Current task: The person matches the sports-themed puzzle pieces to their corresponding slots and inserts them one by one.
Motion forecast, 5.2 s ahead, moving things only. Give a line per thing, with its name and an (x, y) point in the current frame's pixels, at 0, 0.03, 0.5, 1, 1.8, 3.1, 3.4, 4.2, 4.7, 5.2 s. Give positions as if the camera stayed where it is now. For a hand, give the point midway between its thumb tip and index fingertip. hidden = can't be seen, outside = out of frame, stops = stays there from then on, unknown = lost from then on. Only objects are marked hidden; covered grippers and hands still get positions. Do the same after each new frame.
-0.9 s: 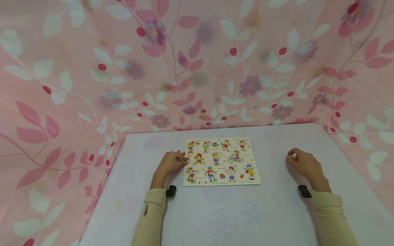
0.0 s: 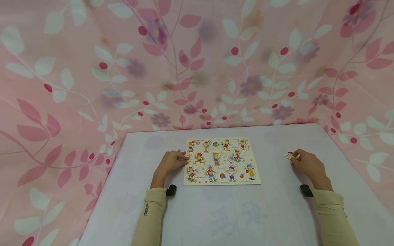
puzzle piece of a child in a purple cap: (291, 156) (291, 157) (289, 157) (275, 160) (243, 169) (232, 172) stops
right hand: (293, 159) (293, 159) (292, 159) (276, 162) (243, 170) (232, 174) (241, 171) (275, 166) (294, 165) (300, 166)

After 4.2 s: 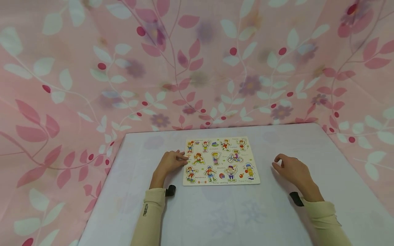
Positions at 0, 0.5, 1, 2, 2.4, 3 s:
puzzle piece of a child in a blue cap and yellow outfit: hidden hidden (297, 163) (284, 165) (270, 163) (253, 168)
right hand: (274, 166) (293, 164) (299, 165) (285, 167) (271, 166) (253, 170)

